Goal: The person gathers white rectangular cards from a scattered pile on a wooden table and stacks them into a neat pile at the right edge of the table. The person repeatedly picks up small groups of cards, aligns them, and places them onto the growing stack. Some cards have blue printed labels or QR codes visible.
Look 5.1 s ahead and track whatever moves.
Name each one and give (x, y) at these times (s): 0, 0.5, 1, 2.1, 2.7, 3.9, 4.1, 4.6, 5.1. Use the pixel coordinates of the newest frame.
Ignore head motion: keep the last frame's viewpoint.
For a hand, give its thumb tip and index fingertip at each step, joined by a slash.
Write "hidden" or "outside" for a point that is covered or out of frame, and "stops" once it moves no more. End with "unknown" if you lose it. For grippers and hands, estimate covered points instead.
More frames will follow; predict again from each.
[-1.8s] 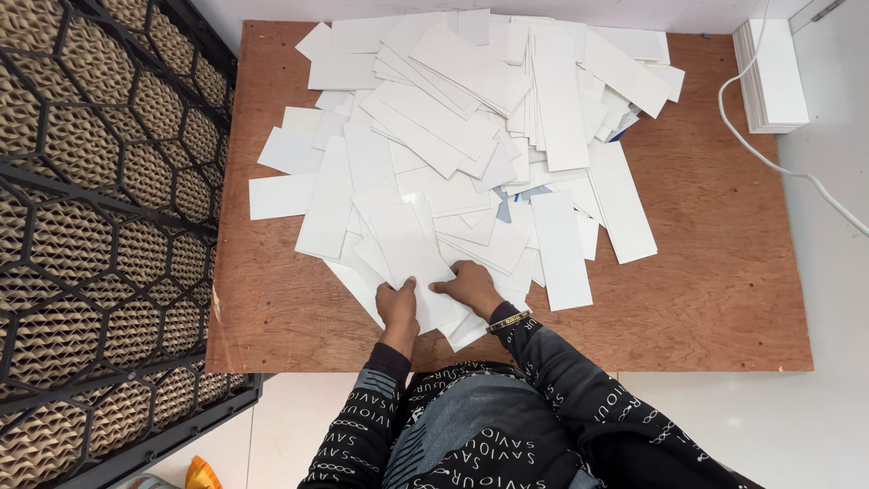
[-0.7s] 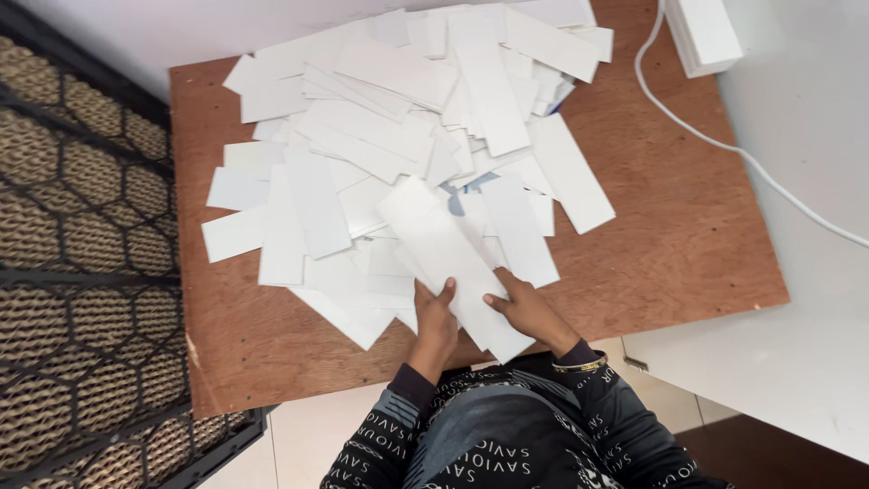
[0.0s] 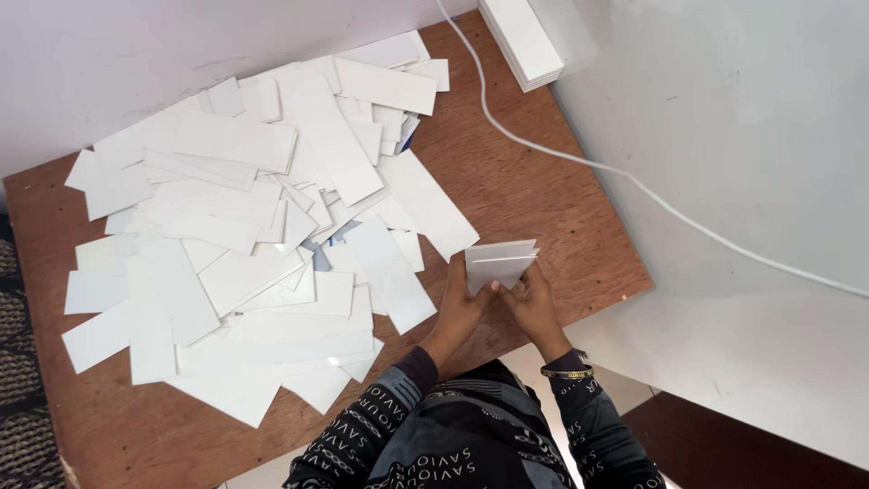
bunch of white cards: (498, 266) (514, 265) (488, 209) (527, 42) (525, 40) (531, 17) stops
bunch of white cards: (432, 206) (432, 206) (432, 206) hidden hidden (436, 208) (411, 228) (393, 251) (442, 263)
left hand: (496, 280)/(479, 252) (517, 255)/(517, 238) (497, 199)/(491, 203) (533, 36)/(526, 32) (535, 48)/(529, 44) (361, 311)/(354, 297) (343, 333)/(331, 314) (336, 318)/(331, 285) (335, 295)/(345, 253)
right hand: (495, 281)/(504, 256) (526, 253)/(534, 239) (511, 199)/(512, 189) (548, 49)/(538, 67) (547, 62)/(536, 78) (422, 242)/(443, 207) (398, 265)/(420, 223) (387, 299)/(398, 243) (431, 304)/(448, 254)

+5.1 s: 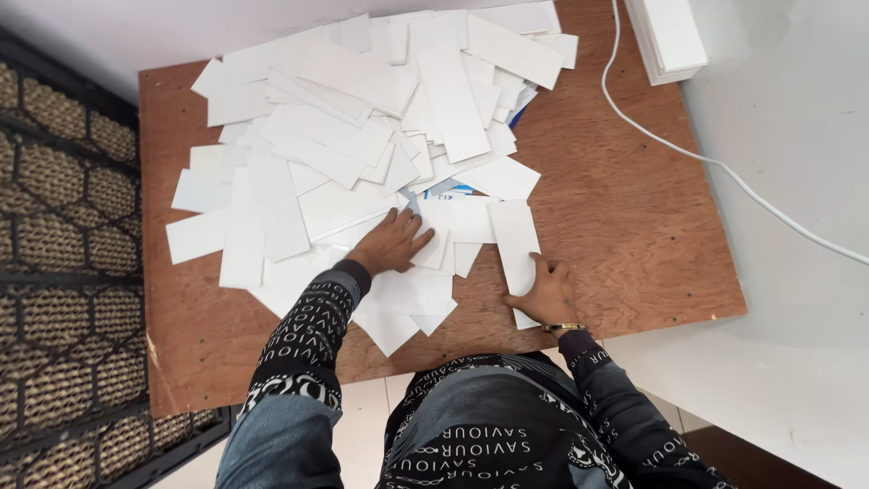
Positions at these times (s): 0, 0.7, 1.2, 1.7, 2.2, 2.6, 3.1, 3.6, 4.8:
bunch of white cards: (517, 261) (492, 231) (489, 240) (543, 280) (536, 252) (577, 216) (699, 30) outside (695, 14)
left hand: (411, 268)/(432, 228) (499, 226)/(480, 183) (477, 242)/(464, 194) (561, 313)/(556, 241) (549, 246)/(537, 210) (549, 189)/(523, 155) (670, 83)/(664, 74) (686, 68)/(683, 42) (493, 267)/(475, 228)
right hand: (506, 301)/(535, 254) (478, 281)/(495, 226) (479, 304)/(493, 232) (517, 312)/(529, 251) (527, 310)/(534, 250) (618, 260)/(602, 258) (697, 110)/(700, 101) (703, 71)/(697, 78) (483, 220)/(496, 174)

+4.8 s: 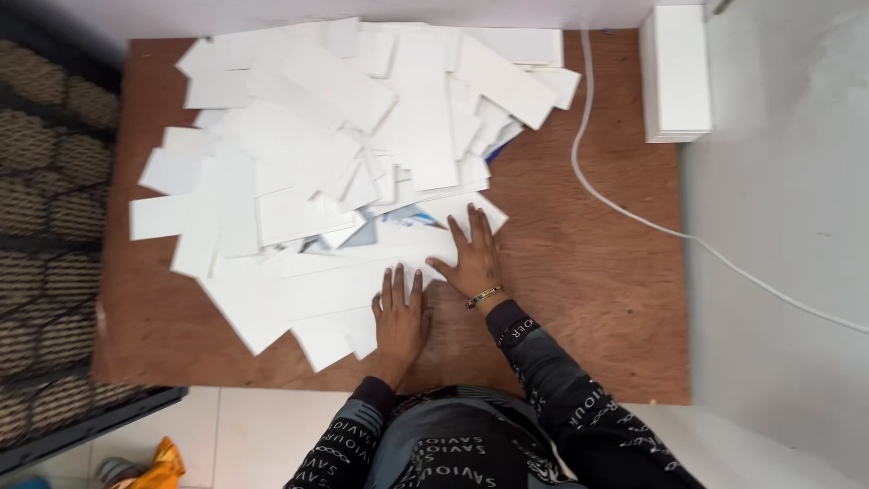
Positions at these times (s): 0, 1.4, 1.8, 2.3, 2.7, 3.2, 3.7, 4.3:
bunch of white cards: (401, 258) (491, 301) (491, 283) (417, 273) (456, 279) (494, 302) (507, 320) (523, 290)
left hand: (431, 311)/(417, 270) (366, 325)/(368, 278) (364, 291)/(345, 250) (386, 273)/(417, 273) (444, 330)/(439, 251) (482, 381)/(491, 277) (504, 384)/(539, 326) (541, 307)/(534, 269)
right hand: (431, 261)/(452, 218) (495, 335)/(510, 307) (511, 327)/(472, 309) (412, 327)/(430, 277) (434, 357)/(466, 279) (474, 360)/(506, 292) (482, 345)/(495, 305) (509, 344)/(539, 297)

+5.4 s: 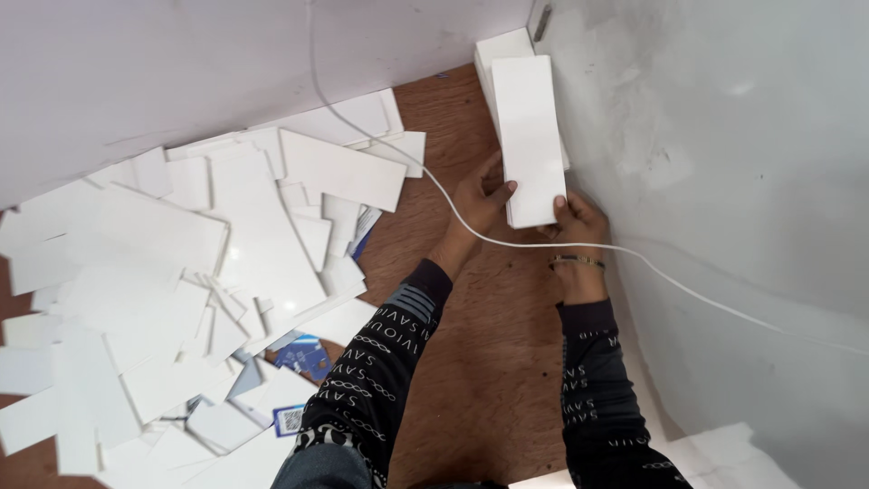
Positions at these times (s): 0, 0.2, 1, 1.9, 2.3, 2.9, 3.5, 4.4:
bunch of white cards: (528, 140) (527, 137) (546, 120) stops
left hand: (517, 184)/(504, 152) (522, 196)/(512, 161) (465, 305)/(459, 284) outside/(180, 488) outside outside (233, 486)/(239, 473) (373, 482)/(375, 467)
right hand: (557, 195)/(548, 191) (555, 185)/(549, 185) (506, 260)/(504, 254) outside/(224, 476) outside/(253, 459) outside/(238, 438) (237, 478)/(269, 431) (398, 475)/(413, 447)

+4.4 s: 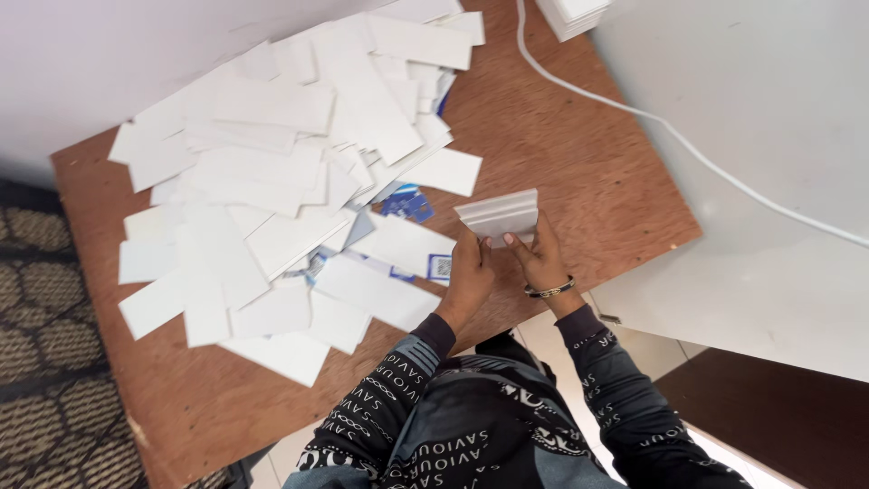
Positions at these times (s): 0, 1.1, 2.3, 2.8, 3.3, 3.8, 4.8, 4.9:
bunch of white cards: (500, 220) (561, 9) outside outside stops
bunch of white cards: hidden hidden hidden (418, 173) (403, 187) (408, 173) (373, 221) (373, 219)
blue-bordered QR code card: (441, 268) hidden hidden (454, 214) hidden hidden hidden hidden
left hand: (487, 240)/(486, 227) (535, 107)/(528, 104) (573, 21)/(566, 7) (475, 212)/(473, 197) (373, 280)/(344, 258) (365, 298)/(345, 274) (300, 279)/(297, 223) (299, 279)/(305, 225)
right hand: (506, 235)/(514, 212) (573, 96)/(570, 97) outside (468, 141)/(471, 144) (414, 220)/(422, 170) (417, 203)/(422, 150) (385, 257)/(400, 208) (385, 259)/(401, 210)

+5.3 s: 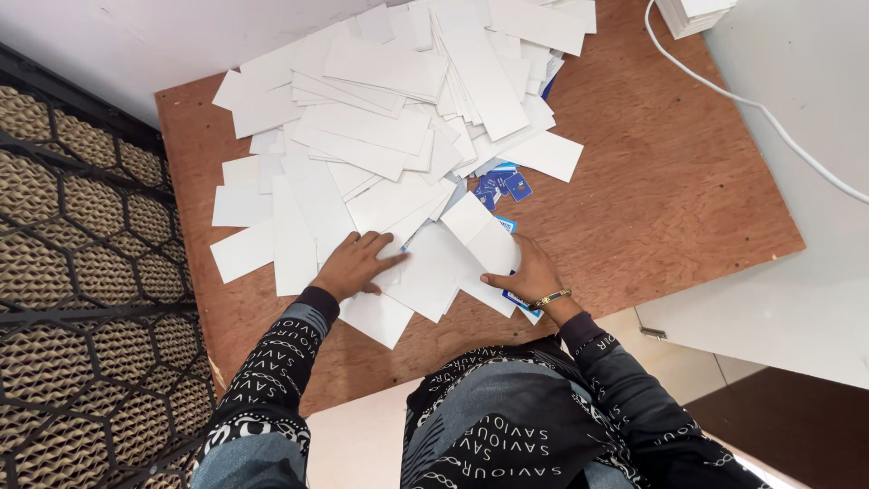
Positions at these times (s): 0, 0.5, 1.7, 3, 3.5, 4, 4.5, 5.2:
bunch of white cards: (485, 236) (487, 246) (484, 255) (456, 210) (462, 212) (548, 201) (615, 191) (575, 206)
left hand: (376, 299)/(410, 253) (368, 290)/(393, 229) (379, 297)/(394, 248) (457, 217)/(431, 168) (488, 223)/(451, 159) (571, 263)/(580, 172) (651, 234)/(649, 186) (594, 224)/(583, 212)
right hand: (483, 280)/(512, 236) (485, 290)/(512, 242) (484, 297)/(508, 249) (451, 265)/(468, 191) (456, 261)/(471, 190) (510, 262)/(519, 190) (587, 235)/(604, 180) (574, 223)/(587, 195)

